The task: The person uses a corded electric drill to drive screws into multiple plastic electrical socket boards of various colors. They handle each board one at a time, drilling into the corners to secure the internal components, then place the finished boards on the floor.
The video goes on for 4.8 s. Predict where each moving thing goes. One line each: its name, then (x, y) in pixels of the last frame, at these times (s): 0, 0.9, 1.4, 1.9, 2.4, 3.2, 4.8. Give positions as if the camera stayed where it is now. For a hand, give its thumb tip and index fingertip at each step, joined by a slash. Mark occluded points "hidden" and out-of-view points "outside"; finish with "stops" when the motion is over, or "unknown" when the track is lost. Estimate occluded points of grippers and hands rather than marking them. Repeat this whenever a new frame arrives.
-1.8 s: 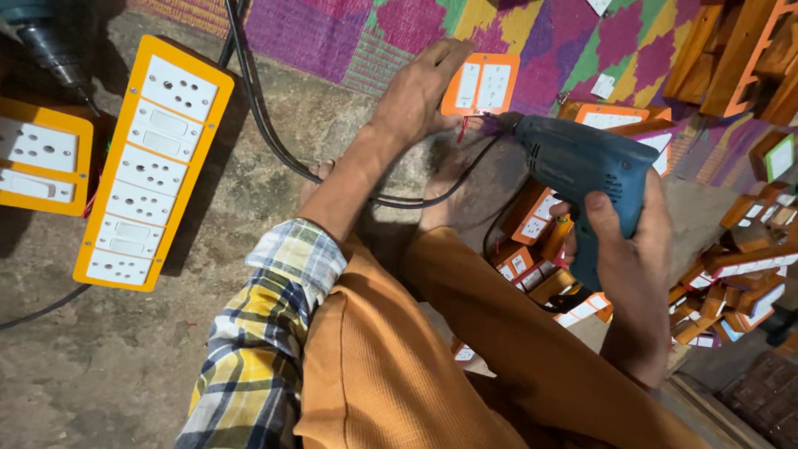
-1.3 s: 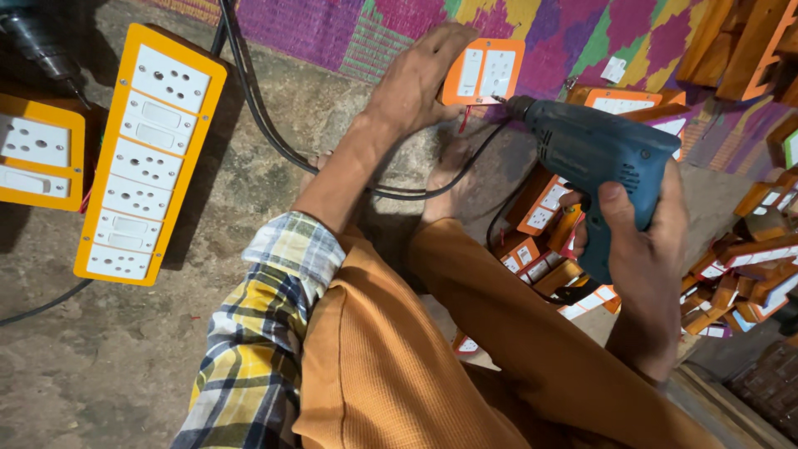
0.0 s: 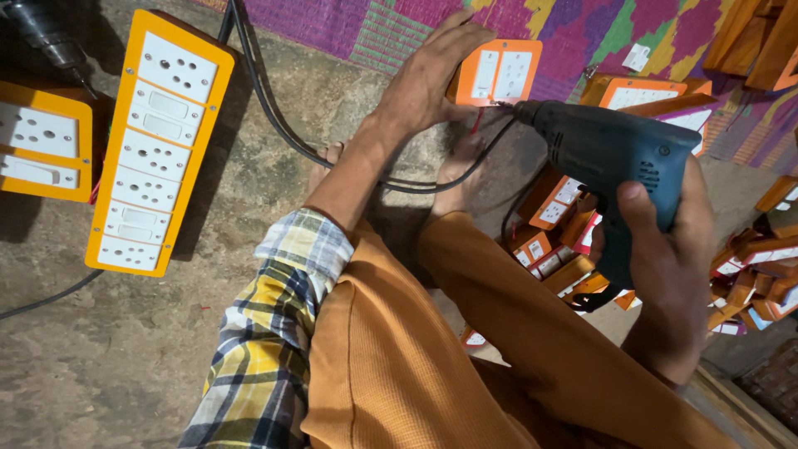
blue corded drill: (620, 156) (618, 155) (615, 156) (603, 151) (618, 155) (585, 69) (585, 16)
large teal corded drill: (35, 19) (35, 19) (35, 19) (35, 19) (35, 19) hidden (657, 176)
left hand: (471, 116)/(490, 35) (472, 116)/(490, 34) (471, 116)/(488, 33) (478, 108)/(485, 34) (475, 103)/(478, 25) outside unknown
right hand: (628, 178)/(631, 141) (629, 180)/(630, 143) (624, 178)/(624, 148) (600, 177)/(620, 144) (651, 166)/(647, 143) (600, 108)/(575, 106) (634, 225)/(623, 161)

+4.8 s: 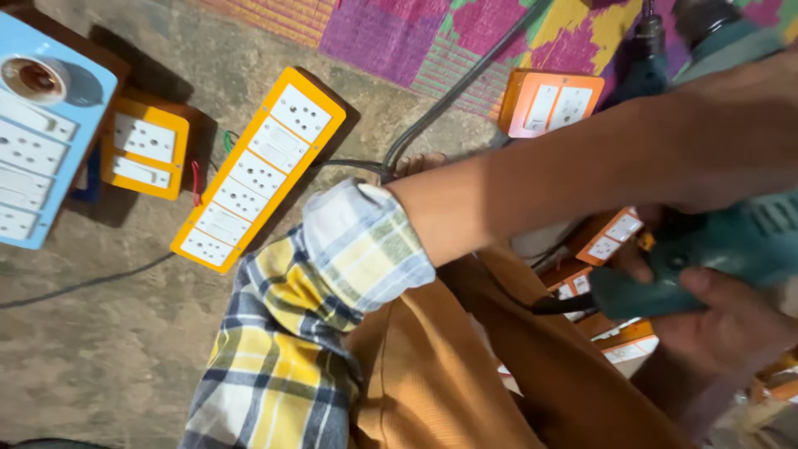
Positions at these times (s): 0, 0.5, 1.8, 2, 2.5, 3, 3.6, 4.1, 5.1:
large teal corded drill: (717, 231) (685, 219) (683, 217) (684, 209) (701, 166) (720, 138) (732, 119) (729, 128) (737, 135)
small orange socket board: (552, 105) (552, 105) (552, 105) (552, 105) (573, 120) (561, 108) stops
right hand: (689, 277)/(683, 208) (658, 284)/(674, 217) (653, 268)/(659, 227) (654, 264)/(664, 224) (682, 223)/(669, 195) (713, 203)/(693, 199) (732, 199)/(698, 196) (717, 200)/(676, 183) (746, 216)/(715, 214)

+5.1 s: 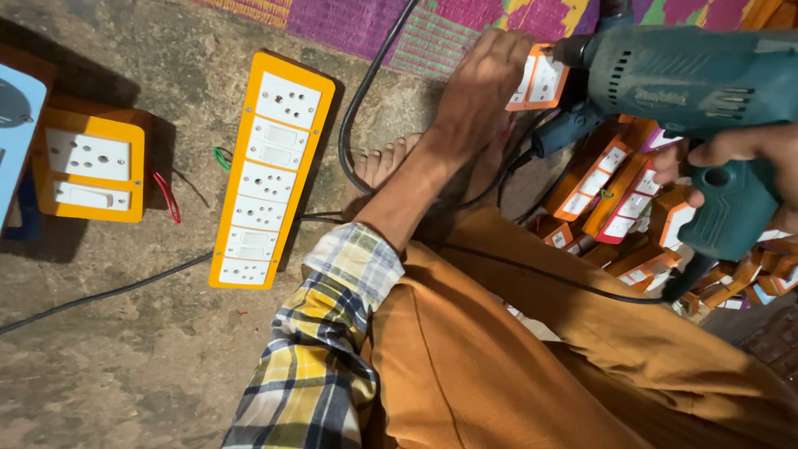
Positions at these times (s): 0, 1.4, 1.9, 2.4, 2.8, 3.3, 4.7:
large teal corded drill: (698, 87) (708, 81) (688, 62) (650, 55) (649, 53) (666, 57) (670, 106)
small orange socket board: (539, 79) (538, 82) (536, 82) (529, 77) (523, 80) (523, 84) (526, 89)
left hand: (504, 81)/(527, 40) (514, 87)/(528, 46) (518, 95)/(522, 52) (507, 108)/(516, 43) (534, 46)/(538, 30) (546, 53)/(539, 32) (515, 55)/(522, 47)
right hand: (697, 160)/(668, 161) (714, 151)/(688, 128) (701, 132)/(697, 115) (663, 87)/(658, 99) (665, 94)/(647, 93) (674, 86)/(692, 65) (672, 152)/(729, 101)

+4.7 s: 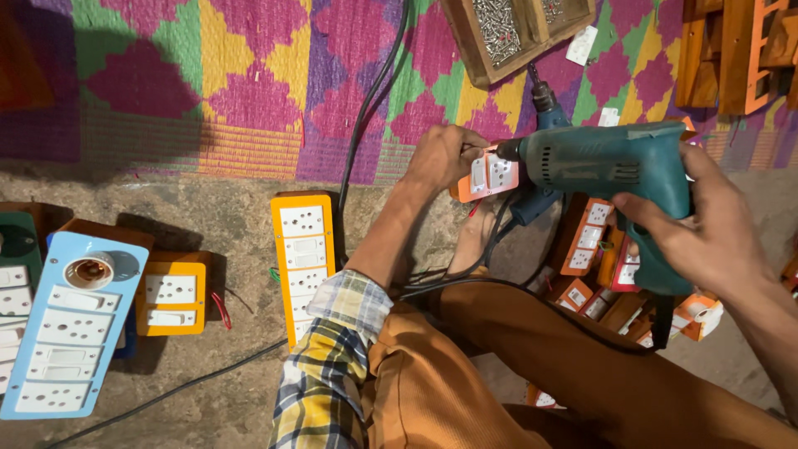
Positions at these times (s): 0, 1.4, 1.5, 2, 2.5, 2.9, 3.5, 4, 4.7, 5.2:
large teal corded drill: (614, 165) (632, 154) (670, 139) outside (300, 69) (293, 104) stops
small orange socket board: (490, 175) (491, 173) (494, 171) (504, 163) (480, 190) (490, 174) (488, 176) (482, 176) stops
left hand: (477, 151)/(482, 143) (489, 150)/(493, 144) (493, 143)/(492, 144) (509, 124)/(508, 119) (504, 144)/(500, 132) (481, 200)/(479, 145) (480, 182)/(482, 148) (427, 224)/(428, 182) (455, 192)/(458, 148) (398, 268)/(393, 222)
right hand: (620, 204)/(656, 153) (646, 192)/(670, 156) (677, 178)/(691, 154) outside (301, 36)/(319, 56) (511, 149)/(513, 138) (496, 148)/(495, 142) (500, 148)/(499, 141) (488, 158)/(499, 133) (494, 145)/(496, 131)

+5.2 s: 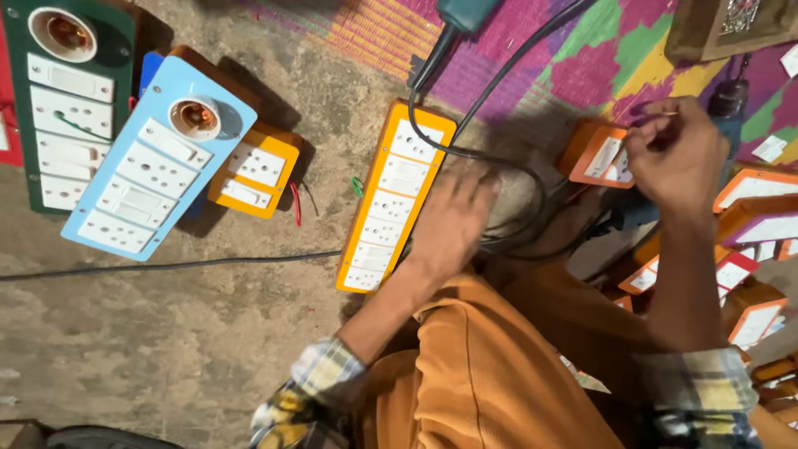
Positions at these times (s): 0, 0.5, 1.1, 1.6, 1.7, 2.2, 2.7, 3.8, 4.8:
blue corded drill: (727, 122) (727, 122) (727, 122) (727, 122) (727, 122) (762, 160) (779, 149) (713, 166) outside
small orange socket board: (601, 155) (596, 155) (606, 167) (615, 167) (613, 167) (609, 165) (599, 166) (613, 166) (611, 167)
long yellow socket board: (395, 197) (338, 190) stops
left hand: (476, 223)/(493, 174) (481, 208)/(482, 181) (574, 178)/(614, 128) (604, 142)/(617, 136) (601, 139)/(609, 135) (609, 135)/(611, 129) (588, 122)/(604, 123) (582, 193)/(619, 138) (580, 196)/(617, 129)
right hand: (641, 131)/(652, 116) (630, 128)/(649, 113) (621, 132)/(639, 115) (667, 103)/(673, 90) (669, 100)/(674, 89) (688, 133)/(716, 122) (657, 150)/(674, 145) (655, 193)/(679, 192) outside

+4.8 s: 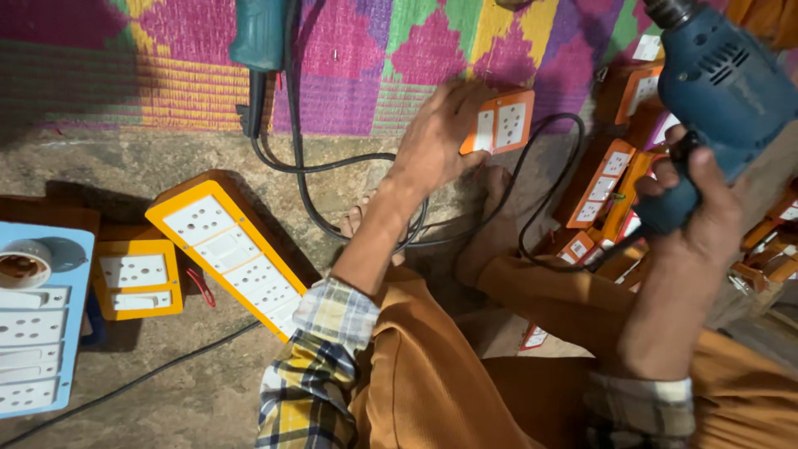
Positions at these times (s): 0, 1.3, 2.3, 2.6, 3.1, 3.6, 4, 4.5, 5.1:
blue corded drill: (723, 100) (625, 138) (625, 138) (642, 120) (650, 117) (662, 86) (594, 122) (707, 97) (595, 114)
small orange socket board: (499, 123) (499, 107) (499, 107) (495, 107) (491, 108) (491, 107) (491, 96) (519, 102) (481, 82)
left hand: (486, 160)/(487, 87) (483, 139)/(490, 68) (484, 142)/(487, 67) (484, 140)/(474, 68) (475, 143)/(473, 82) (472, 145)/(469, 73) (442, 103)/(450, 54) (513, 158)/(486, 83) (453, 130)/(440, 57)
right hand: (700, 155)/(698, 125) (619, 211)/(662, 115) (618, 200)/(661, 110) (625, 174)/(661, 122) (626, 169)/(651, 117) (636, 147)/(640, 142) (586, 182)/(620, 109) (675, 160)/(707, 120) (582, 151)/(581, 137)

